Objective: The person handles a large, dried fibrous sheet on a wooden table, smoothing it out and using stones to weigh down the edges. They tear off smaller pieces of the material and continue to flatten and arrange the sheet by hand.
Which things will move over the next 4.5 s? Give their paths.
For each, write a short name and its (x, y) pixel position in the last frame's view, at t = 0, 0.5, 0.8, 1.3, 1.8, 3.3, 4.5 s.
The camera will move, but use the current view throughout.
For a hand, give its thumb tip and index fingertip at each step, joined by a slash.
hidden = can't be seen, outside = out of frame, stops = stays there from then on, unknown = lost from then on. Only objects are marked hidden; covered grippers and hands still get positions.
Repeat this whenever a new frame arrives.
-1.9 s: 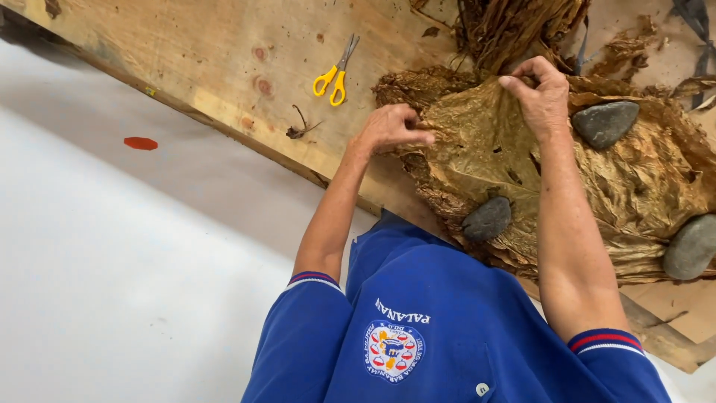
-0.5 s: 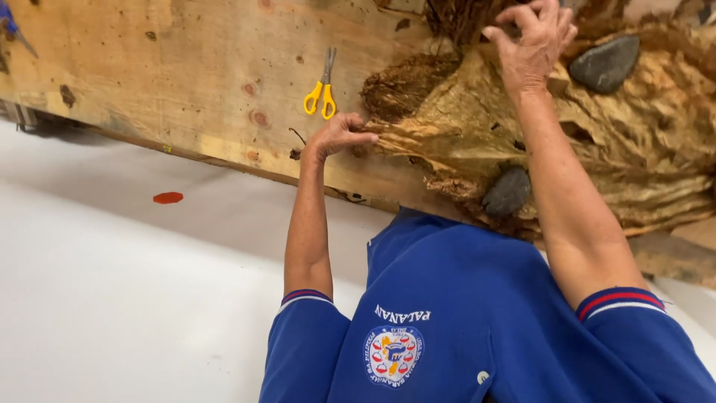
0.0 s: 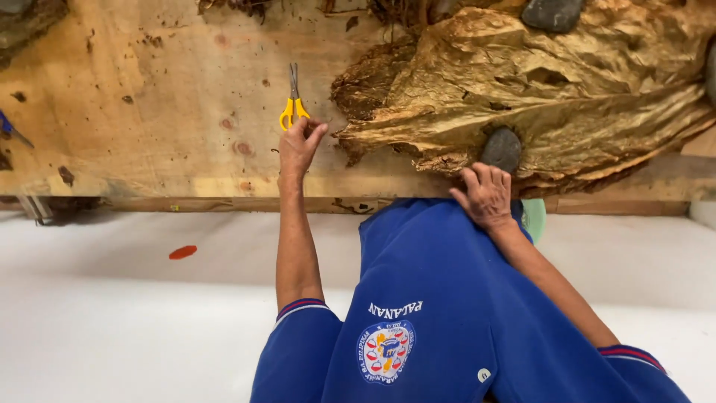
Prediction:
large golden tobacco leaf: (531, 95) (535, 102) (535, 101) (544, 103) (555, 91) (546, 84) (546, 84)
left hand: (329, 126)/(322, 125) (449, 169)/(448, 169) (452, 183)/(462, 173) (454, 207)/(479, 193) (455, 151)/(461, 103) outside (397, 31)/(393, 19)
right hand: (450, 187)/(464, 171) (461, 186)/(466, 183) (527, 182)/(527, 186) (561, 175)/(559, 182) (561, 133)/(626, 125) outside (601, 189)/(623, 159)

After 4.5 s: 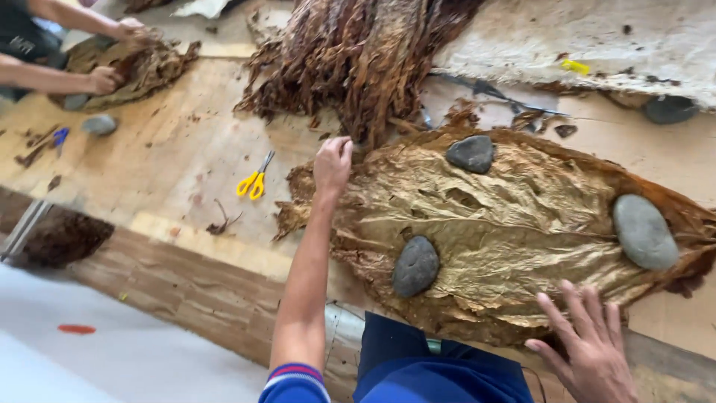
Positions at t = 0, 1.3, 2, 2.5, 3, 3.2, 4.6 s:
reddish-brown tobacco leaf: hidden hidden hidden hidden (370, 56) (373, 36) (466, 73)
left hand: (349, 142)/(350, 137) (309, 63)/(315, 63) unknown
right hand: (532, 346)/(544, 298) (549, 319)/(560, 316) (550, 323)/(562, 321) (547, 322)/(559, 323) (540, 324)/(550, 320) (541, 323)/(553, 319) (546, 316)/(557, 317)

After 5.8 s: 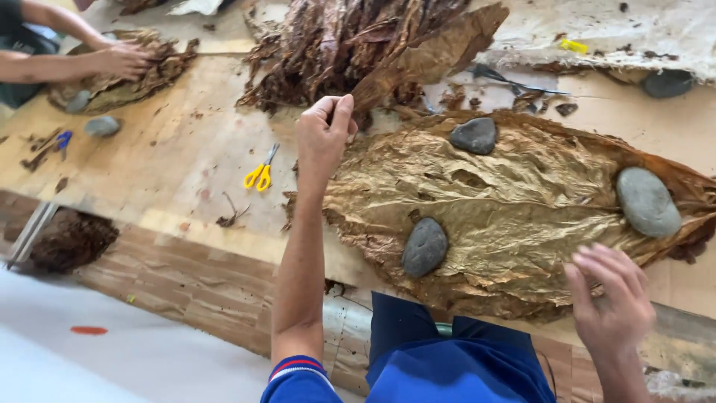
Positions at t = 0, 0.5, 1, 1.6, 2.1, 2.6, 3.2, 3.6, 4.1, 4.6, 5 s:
reddish-brown tobacco leaf: (425, 62) (321, 193) (260, 168) (405, 245) (393, 266) (361, 281) (340, 264) (376, 255) (383, 260) (360, 275) (343, 285)
left hand: (349, 99)/(355, 124) (248, 226)/(225, 202) (200, 326)/(117, 289) (355, 269)/(359, 267) (375, 302)/(354, 281) (314, 283)/(306, 282) (287, 277)/(278, 276) (406, 300)/(406, 289) (367, 252)/(382, 260) (323, 261)/(325, 266) (292, 279)/(294, 284)
right hand: (565, 268)/(577, 261) (351, 189)/(336, 175) (247, 211)/(236, 201) (408, 281)/(406, 262) (417, 280)/(407, 268) (394, 288)/(410, 286) (404, 264)/(406, 263) (394, 259)/(404, 234) (383, 267)/(372, 260) (393, 264)/(382, 275) (392, 265)/(388, 283)

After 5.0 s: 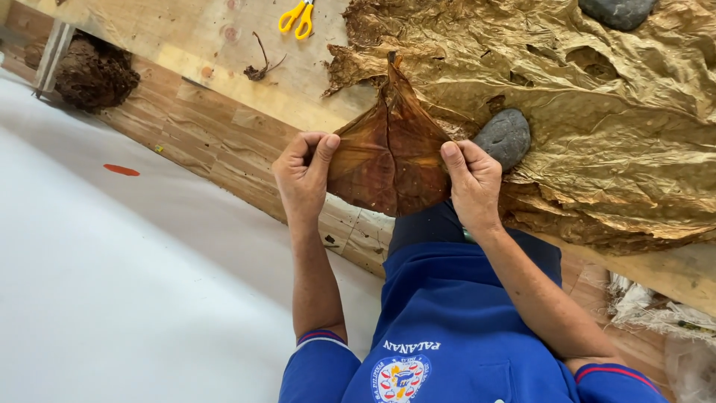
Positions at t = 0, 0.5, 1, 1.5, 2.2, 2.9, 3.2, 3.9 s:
reddish-brown tobacco leaf: (389, 154) (409, 146) (378, 156) (345, 53) (631, 74) (702, 77) outside outside
left hand: (334, 132)/(336, 139) (343, 146)/(350, 150) (305, 174)/(298, 174) (235, 25)/(208, 29) (658, 166)/(666, 150) outside outside outside
right hand: (451, 143)/(440, 164) (487, 122)/(474, 149) (452, 131)/(455, 153) (455, 71)/(472, 73) (652, 123)/(667, 129) (696, 141)/outside outside outside

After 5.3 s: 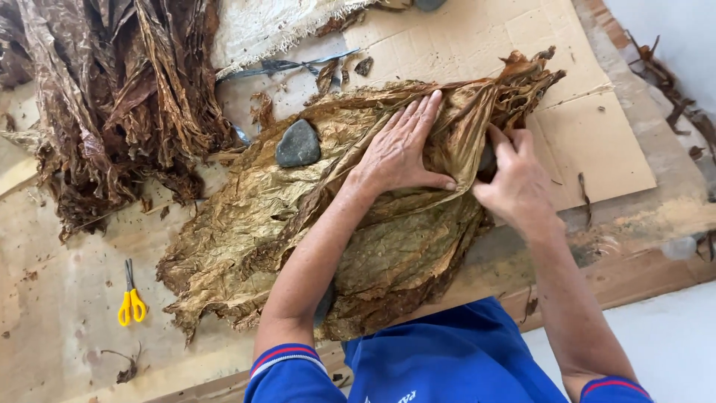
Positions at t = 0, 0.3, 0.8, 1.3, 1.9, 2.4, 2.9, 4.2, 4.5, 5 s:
reddish-brown tobacco leaf: (386, 185) (387, 189) (386, 181) (385, 180) (388, 174) (382, 178) (375, 177) (368, 186) (370, 194) (366, 211)
large light gray oval stone: (487, 157) (490, 155) (501, 133) (474, 138) stops
left hand: (461, 198)/(440, 93) (459, 201)/(438, 92) (459, 199)/(443, 99) (418, 98)/(417, 93) (417, 94)/(377, 91) (355, 142)/(344, 156) (347, 110)/(329, 121) (331, 156)/(325, 161) (319, 126)/(305, 146) (319, 188)/(297, 189)
right hand: (477, 184)/(491, 131) (476, 178)/(499, 138) (484, 176)/(528, 133) (434, 195)/(456, 162) (410, 219)/(408, 207) (414, 223)/(416, 218) (432, 247)/(429, 241) (335, 244)/(334, 242) (356, 276)/(352, 269) (367, 276)/(362, 272)

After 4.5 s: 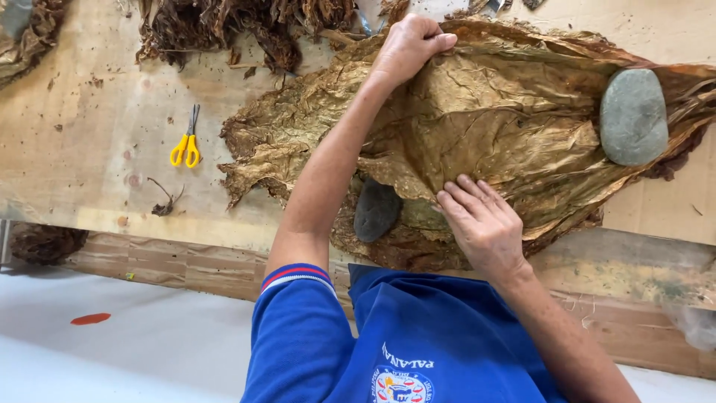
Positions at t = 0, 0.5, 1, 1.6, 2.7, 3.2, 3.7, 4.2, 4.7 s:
reddish-brown tobacco leaf: (487, 129) (487, 140) (483, 137) (476, 143) (483, 139) (475, 143) (467, 140) (453, 145) (453, 145)
left hand: (457, 38)/(433, 53) (429, 103)/(403, 96) (395, 72)/(387, 84) (398, 100)/(389, 90) (392, 60)/(378, 61) (397, 70)/(379, 71) (331, 98)/(339, 98) (330, 104)/(329, 106) (325, 103)/(327, 108)
right hand: (438, 203)/(440, 194) (450, 207)/(452, 199) (450, 215)/(448, 214) (447, 220)/(446, 218) (482, 215)/(472, 209) (460, 226)/(447, 213) (431, 200)/(417, 188) (420, 218)/(412, 215) (416, 232)/(417, 223)

